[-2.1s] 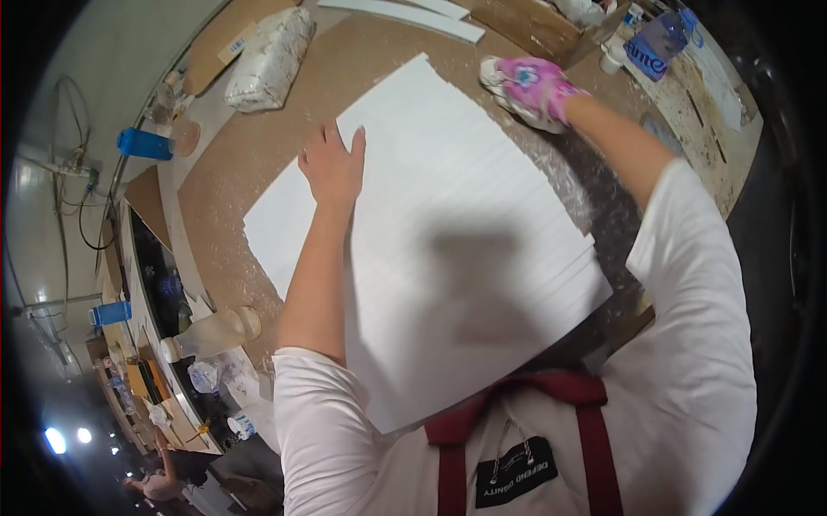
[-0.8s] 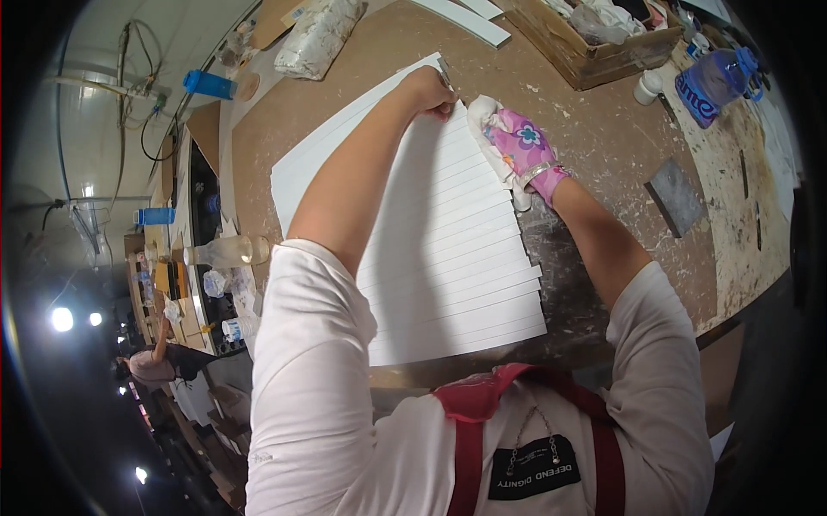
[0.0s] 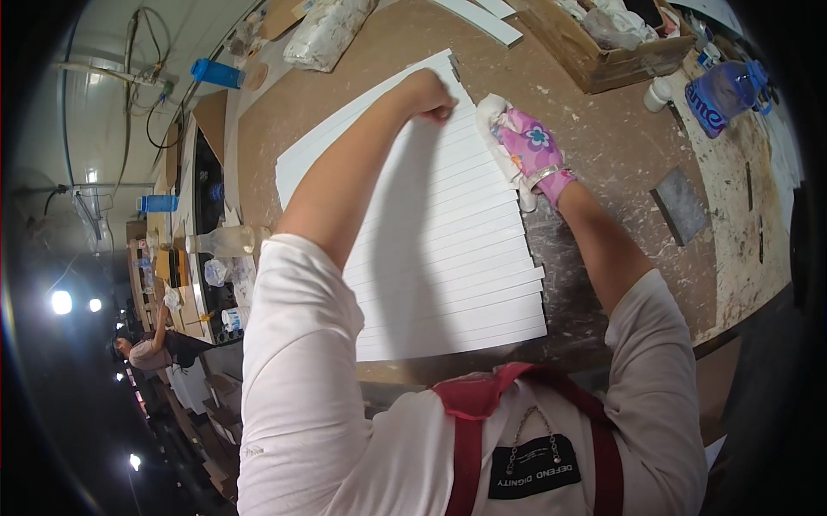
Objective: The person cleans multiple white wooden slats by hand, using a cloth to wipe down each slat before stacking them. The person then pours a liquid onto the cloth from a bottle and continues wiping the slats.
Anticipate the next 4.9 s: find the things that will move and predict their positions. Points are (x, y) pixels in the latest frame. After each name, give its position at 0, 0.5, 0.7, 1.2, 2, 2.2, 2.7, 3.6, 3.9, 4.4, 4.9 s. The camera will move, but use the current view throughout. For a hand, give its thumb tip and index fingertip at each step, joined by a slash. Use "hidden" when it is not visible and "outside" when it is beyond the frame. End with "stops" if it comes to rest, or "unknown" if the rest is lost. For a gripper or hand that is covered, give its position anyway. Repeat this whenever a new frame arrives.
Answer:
white cloth: (500, 144) (502, 146) (503, 147) (500, 147) (514, 145) (519, 144) (538, 149) (441, 42) (445, 51) (421, 67) (427, 43)
left hand: (459, 104)/(445, 112) (451, 106)/(437, 114) (463, 100)/(449, 108) (458, 103)/(447, 110) (464, 114)/(451, 121) (473, 111)/(461, 119) (423, 71)/(414, 70) (406, 81)/(393, 86) (395, 83)/(391, 88) (388, 88)/(386, 91) (388, 89)/(385, 92)
right hand: (499, 125)/(501, 118) (501, 128)/(502, 120) (500, 128)/(501, 122) (495, 128)/(500, 124) (512, 120)/(507, 116) (528, 121)/(521, 114) (539, 128)/(533, 121) (465, 55)/(459, 59) (462, 46)/(449, 66) (410, 75)/(420, 73) (423, 58)/(433, 58)

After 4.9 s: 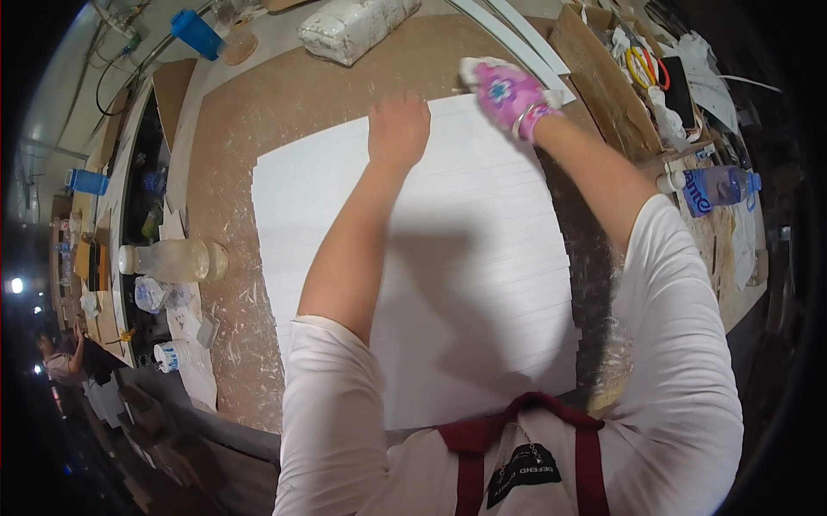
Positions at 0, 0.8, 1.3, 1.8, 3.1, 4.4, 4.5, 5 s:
white cloth: (483, 72) (517, 118) (535, 126) (519, 172) (532, 154) (579, 233) stops
left hand: (424, 107)/(413, 109) (457, 105)/(425, 102) (439, 117)/(419, 111) (432, 109)/(412, 106) (440, 101)/(422, 95) (533, 210)/(521, 216) (523, 210)/(511, 217) (533, 211)/(519, 217)
right hand: (475, 86)/(482, 89) (517, 131)/(521, 121) (526, 145)/(520, 142) (536, 171)/(516, 170) (557, 174)/(540, 175) (584, 235)/(587, 222) (582, 236)/(584, 225) (577, 240)/(582, 227)

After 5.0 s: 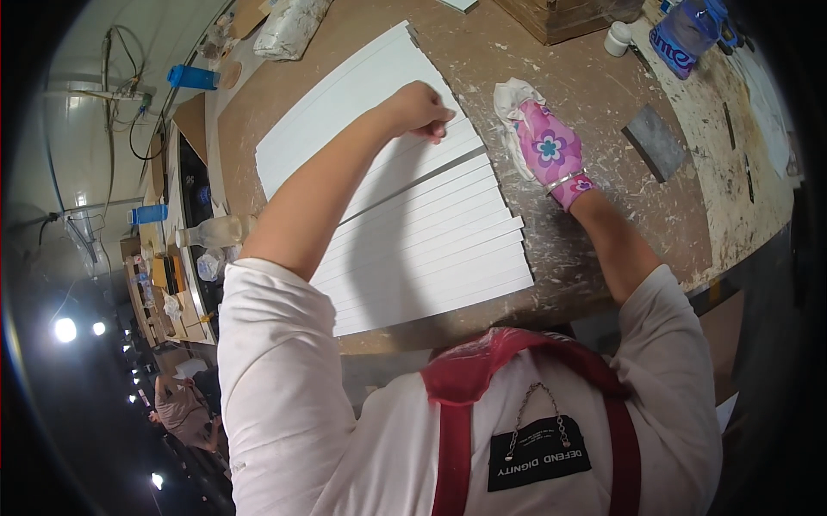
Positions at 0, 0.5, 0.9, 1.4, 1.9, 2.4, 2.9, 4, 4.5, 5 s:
white cloth: (514, 116) (513, 115) (519, 123) (493, 71) (584, 131) (543, 184) (533, 195) (549, 202) (594, 95) (529, 156)
left hand: (453, 114)/(439, 123) (461, 113)/(448, 121) (437, 115)/(426, 118) (414, 174)/(396, 140) (329, 193)/(337, 180) (445, 230)/(430, 239) (486, 215)/(467, 225) (489, 202)/(474, 198) (467, 237)/(446, 196) (332, 209)/(336, 210)
right hand: (520, 127)/(524, 113) (520, 124)/(527, 110) (520, 118)/(522, 108) (484, 98)/(482, 100) (581, 115)/(587, 97) (540, 198)/(540, 177) (529, 201)/(528, 184) (538, 193)/(536, 173) (599, 103)/(594, 83) (483, 105)/(471, 73)

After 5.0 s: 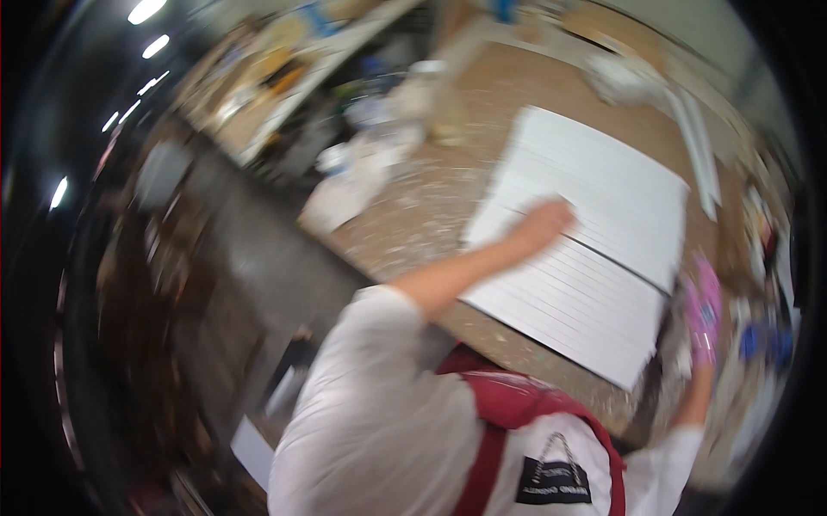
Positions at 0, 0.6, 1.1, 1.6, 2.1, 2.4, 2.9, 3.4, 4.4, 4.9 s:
white wrapped block: (628, 80) (628, 80) (631, 90) (634, 82) (621, 72) (629, 84) (629, 98) stops
left hand: (575, 225)/(569, 227) (615, 143)/(614, 107) (620, 103)/(606, 62) (631, 110)/(612, 74) (621, 100)/(607, 67) (626, 102)/(619, 72) (602, 100)/(614, 79) (577, 152)/(595, 135) (593, 162)/(600, 140) (593, 159)/(606, 140)
right hand: (692, 285)/(700, 263) (627, 238)/(644, 215) (627, 241)/(644, 214) (626, 241)/(644, 217) (616, 231)/(637, 204) (618, 233)/(638, 210) (615, 229)/(636, 205) (617, 229)/(637, 208) (613, 202)/(630, 182) (615, 201)/(631, 182)

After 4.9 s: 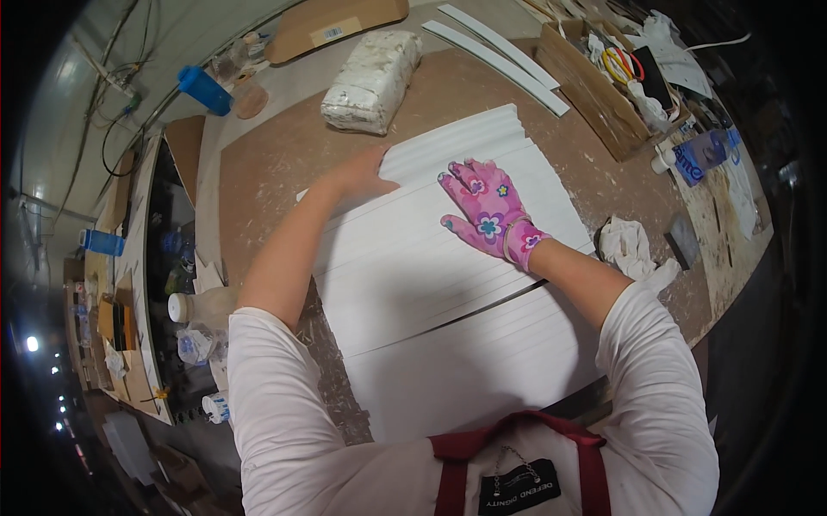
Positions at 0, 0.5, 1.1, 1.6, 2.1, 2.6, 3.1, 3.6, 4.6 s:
bundle of white slats: (413, 155) (361, 166) (372, 164) (388, 164) (387, 156) (388, 159) (389, 152) stops
bundle of white slats: hidden (406, 200) (406, 200) (406, 200) (406, 200) (406, 200) (411, 193) (421, 219) (412, 197)
row of white slats: (459, 297) (459, 297) (459, 297) (459, 297) (459, 297) (459, 297) (460, 304) (468, 326) (473, 333)
left hand: (392, 189)/(389, 149) (341, 193)/(358, 148) (338, 202)/(314, 164) (315, 217)/(292, 182) (314, 205)/(291, 183) (313, 196)/(285, 174) (396, 219)/(376, 198) (393, 237)/(380, 219) (385, 229)/(388, 188)
right hand: (450, 219)/(450, 179) (419, 127)/(410, 126) (411, 167)/(383, 132) (501, 141)/(489, 106) (495, 120)/(485, 94) (471, 115)/(485, 85) (511, 162)/(518, 137) (523, 182)/(529, 151) (494, 164)/(484, 144)

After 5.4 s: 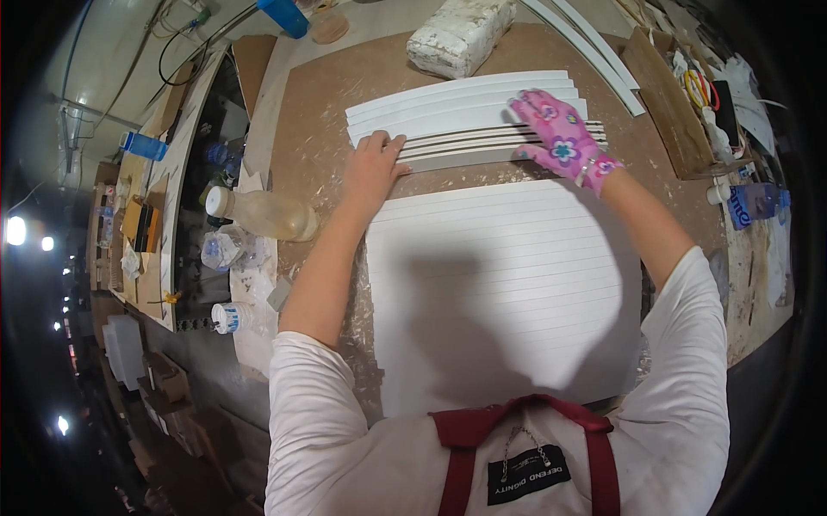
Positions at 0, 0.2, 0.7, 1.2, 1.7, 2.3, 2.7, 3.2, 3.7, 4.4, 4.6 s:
bundle of white slats: (463, 101) (463, 101) (463, 101) (463, 89) (460, 84) (440, 90) (454, 88) (461, 89) stops
bundle of white slats: (478, 144) (479, 138) (475, 138) (467, 129) (465, 124) (446, 131) (460, 129) (467, 127) stops
bundle of white slats: (494, 200) (494, 200) (494, 200) (494, 200) (494, 200) (494, 200) (494, 200) (494, 200) (502, 189) (463, 195) (469, 181)
left hand: (406, 169)/(401, 139) (389, 165)/(383, 138) (407, 153)/(390, 121) (455, 100)/(444, 63) (463, 83)/(460, 58) (324, 105)/(324, 103) (336, 90)/(352, 100) (420, 154)/(414, 128) (455, 215)/(452, 172) (414, 210)/(438, 181) (421, 203)/(421, 154)
right hand: (524, 151)/(512, 108) (575, 131)/(589, 94) (563, 109)/(578, 89) (489, 148)/(485, 103) (483, 134)/(479, 100) (516, 117)/(535, 68) (569, 93)/(568, 74) (612, 125)/(619, 102) (565, 277)/(570, 233) (485, 191)/(485, 173) (478, 201)/(484, 154)

